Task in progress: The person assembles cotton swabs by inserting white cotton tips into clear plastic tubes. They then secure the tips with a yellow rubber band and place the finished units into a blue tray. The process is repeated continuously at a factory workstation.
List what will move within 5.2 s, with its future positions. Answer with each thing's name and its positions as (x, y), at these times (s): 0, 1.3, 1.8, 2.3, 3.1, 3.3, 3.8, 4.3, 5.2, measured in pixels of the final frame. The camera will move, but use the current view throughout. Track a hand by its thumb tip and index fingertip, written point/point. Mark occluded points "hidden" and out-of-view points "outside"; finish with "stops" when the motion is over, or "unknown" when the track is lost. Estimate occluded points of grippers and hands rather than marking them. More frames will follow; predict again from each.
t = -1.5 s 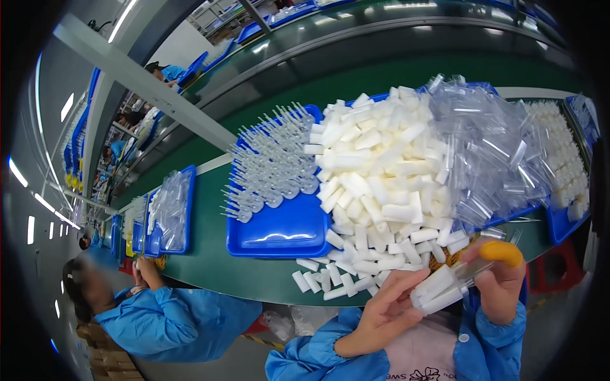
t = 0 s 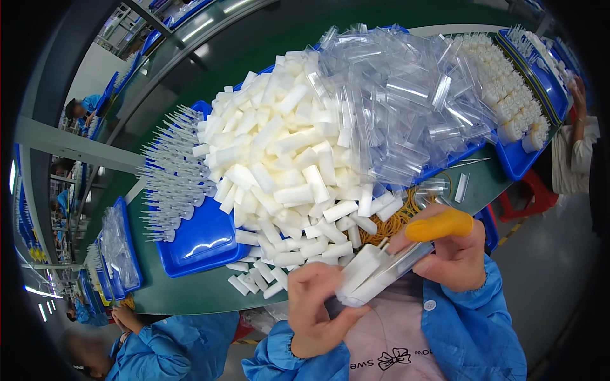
white foam swab assembly: (367, 276) (344, 279) (338, 279) (355, 277) (380, 279) (379, 280) (380, 278) (367, 269) (327, 260)
clear plastic sleeve: hidden hidden hidden (459, 243) (412, 264) (415, 266) (415, 263) (405, 256) hidden
left hand: (366, 301)/(344, 274) (329, 307)/(311, 277) (322, 308)/(308, 278) (348, 310)/(322, 280) (373, 310)/(366, 284) (372, 309)/(373, 286) (372, 311)/(376, 291) (360, 300)/(341, 266) (303, 290)/(290, 256)
right hand: (415, 272)/(408, 233) (433, 50)/(412, 39) (408, 51)/(393, 43) (477, 231)/(458, 202) (425, 268)/(427, 227) (429, 270)/(430, 228) (415, 278)/(419, 239) (421, 252)/(424, 228) (430, 228)/(435, 201)

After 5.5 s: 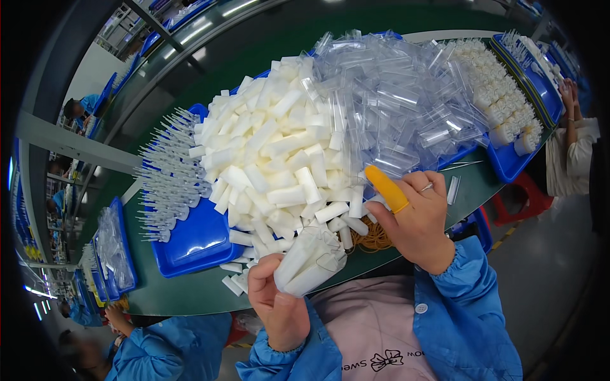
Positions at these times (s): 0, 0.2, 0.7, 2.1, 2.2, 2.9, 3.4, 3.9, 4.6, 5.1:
white foam swab assembly: (309, 262) (308, 262) (307, 262) (365, 270) (365, 270) (375, 293) (374, 306) (344, 290) (337, 286) (336, 287)
left hand: (285, 296)/(274, 259) (283, 298)/(273, 260) (281, 298)/(268, 260) (361, 298)/(354, 269) (360, 298)/(354, 270) (361, 295)/(390, 275) (358, 303)/(378, 282) (340, 301)/(370, 262) (336, 295)/(354, 271) (333, 293)/(354, 266)
right hand: (376, 207)/(379, 182) (368, 210)/(372, 185) (365, 212)/(363, 190) (395, 273)/(408, 217) (393, 274)/(405, 218) (382, 329)/(372, 263) (376, 326)/(360, 280) (441, 254)/(444, 222) (447, 202)/(446, 194) (470, 187)/(469, 178)

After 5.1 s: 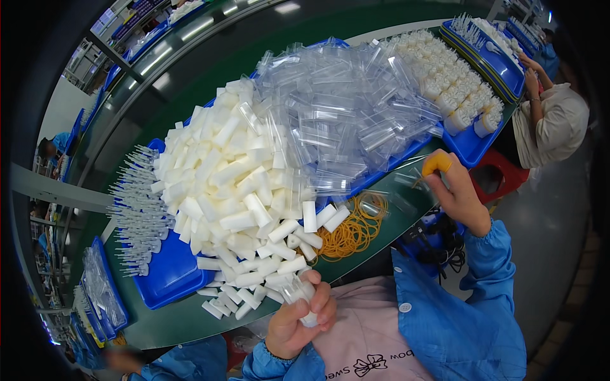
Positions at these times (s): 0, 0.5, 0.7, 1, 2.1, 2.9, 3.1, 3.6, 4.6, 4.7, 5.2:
white foam swab assembly: (300, 299) (303, 302) (318, 310) (339, 315) (282, 305) (334, 295) (293, 310) (286, 299) (300, 300) (299, 297) (321, 294)
yellow rubber band: hidden hidden hidden hidden (334, 285) (324, 294) (306, 324) (295, 302) (305, 303) (306, 303) (314, 308)
metal tweezers: (412, 162) (412, 162) (412, 162) (412, 162) (412, 162) (412, 162) (412, 162) (407, 164) (448, 260) (449, 265) (464, 342)
left hand: (297, 306)/(316, 277) (313, 320)/(323, 271) (348, 332)/(332, 260) (366, 336)/(365, 294) (320, 327)/(300, 292) (348, 299)/(312, 245) (302, 336)/(309, 271) (270, 313)/(284, 257) (277, 308)/(298, 262) (275, 306)/(301, 262) (317, 310)/(327, 266)
right hand: (428, 180)/(425, 171) (435, 168)/(427, 148) (407, 239)/(396, 218) (367, 302)/(349, 290) (374, 303)/(361, 294) (348, 312)/(337, 280) (413, 199)/(415, 184) (418, 164)/(426, 161) (453, 238)/(451, 228) (458, 260)/(452, 252) (439, 361)/(421, 361)

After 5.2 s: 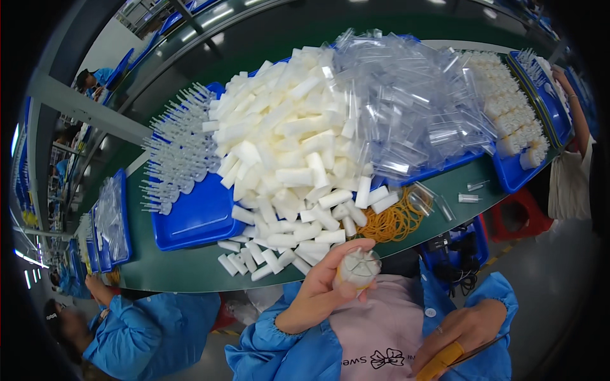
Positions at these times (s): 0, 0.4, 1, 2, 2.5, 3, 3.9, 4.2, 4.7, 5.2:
white foam swab assembly: (358, 270) (364, 270) (359, 270) (355, 270) (361, 272) (372, 278) (377, 283) (364, 276) (361, 276) (357, 277)
yellow rubber band: (347, 283) (353, 274) (348, 276) (354, 278) (361, 276) (372, 283) (376, 288) (362, 282) (359, 282) (355, 281)
metal tweezers: (474, 351) (443, 221) (428, 216) (451, 208) (442, 210) (439, 216) (458, 230) (477, 221) (468, 211) (466, 205)
left hand: (355, 284)/(367, 245) (372, 283)/(372, 242) (374, 289)/(362, 242) (337, 255)/(376, 249) (336, 254)/(384, 248) (357, 269)/(386, 253) (359, 258)/(389, 258) (345, 253)/(381, 253) (342, 254)/(380, 252) (333, 245)/(377, 249)
right hand: (444, 367)/(429, 362) (422, 245)/(411, 240) (398, 249)/(389, 243) (419, 232)/(410, 232) (415, 237)/(403, 231) (408, 248)/(399, 241) (419, 251)/(412, 244) (481, 233)/(478, 225) (472, 223)/(473, 216) (482, 207)/(481, 197)

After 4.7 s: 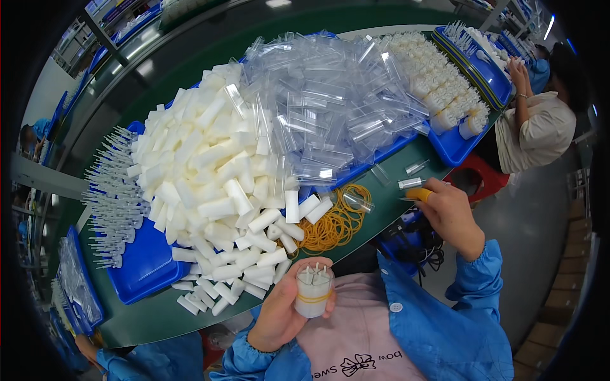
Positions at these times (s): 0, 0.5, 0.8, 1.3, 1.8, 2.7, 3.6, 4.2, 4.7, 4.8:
white foam swab assembly: (312, 291) (309, 293) (306, 278) (328, 277) (330, 283) (326, 282) (328, 286) (337, 289) (326, 274) (325, 273)
yellow rubber band: (312, 298) (309, 298) (306, 280) (328, 274) (328, 280) (325, 282) (327, 286) (330, 292) (324, 275) (327, 274)
left hand: (284, 276)/(327, 262) (275, 268)/(323, 259) (270, 257)/(315, 244) (305, 273)/(340, 254) (310, 280)/(340, 256) (321, 287)/(334, 252) (317, 289)/(330, 250) (339, 315)/(330, 261) (338, 306)/(303, 245) (340, 307)/(298, 245)
right hand: (420, 206)/(419, 200) (427, 189)/(424, 179) (430, 185)/(424, 171) (348, 315)/(342, 251) (331, 313)/(323, 260) (334, 314)/(323, 258) (334, 316)/(322, 263) (360, 318)/(323, 257) (342, 303)/(326, 281) (341, 302)/(328, 282)

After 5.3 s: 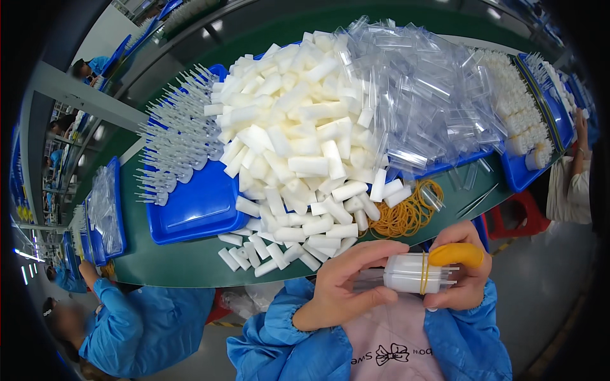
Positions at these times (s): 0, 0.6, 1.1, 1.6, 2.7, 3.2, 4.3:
white foam swab assembly: (416, 273) (503, 216) (532, 167) stops
yellow rubber band: (424, 273) (511, 218) (531, 167) (536, 163) stops
white pronged plastic holder: hidden hidden hidden hidden (168, 240) (344, 297) (371, 297)
white foam tip: hidden hidden hidden hidden hidden (425, 260) (389, 296)
left hand: (394, 305)/(391, 244) (319, 317)/(318, 255) (177, 215)/(184, 206) (180, 174)/(175, 161) (168, 256)/(150, 241) (333, 323)/(321, 306) (360, 315)/(360, 302)
right hand: (417, 309)/(431, 261) (511, 239)/(523, 201) (533, 177)/(545, 164) (477, 199)/(485, 186) (408, 223)/(398, 203) (441, 263)/(439, 246) (402, 288)/(404, 273)

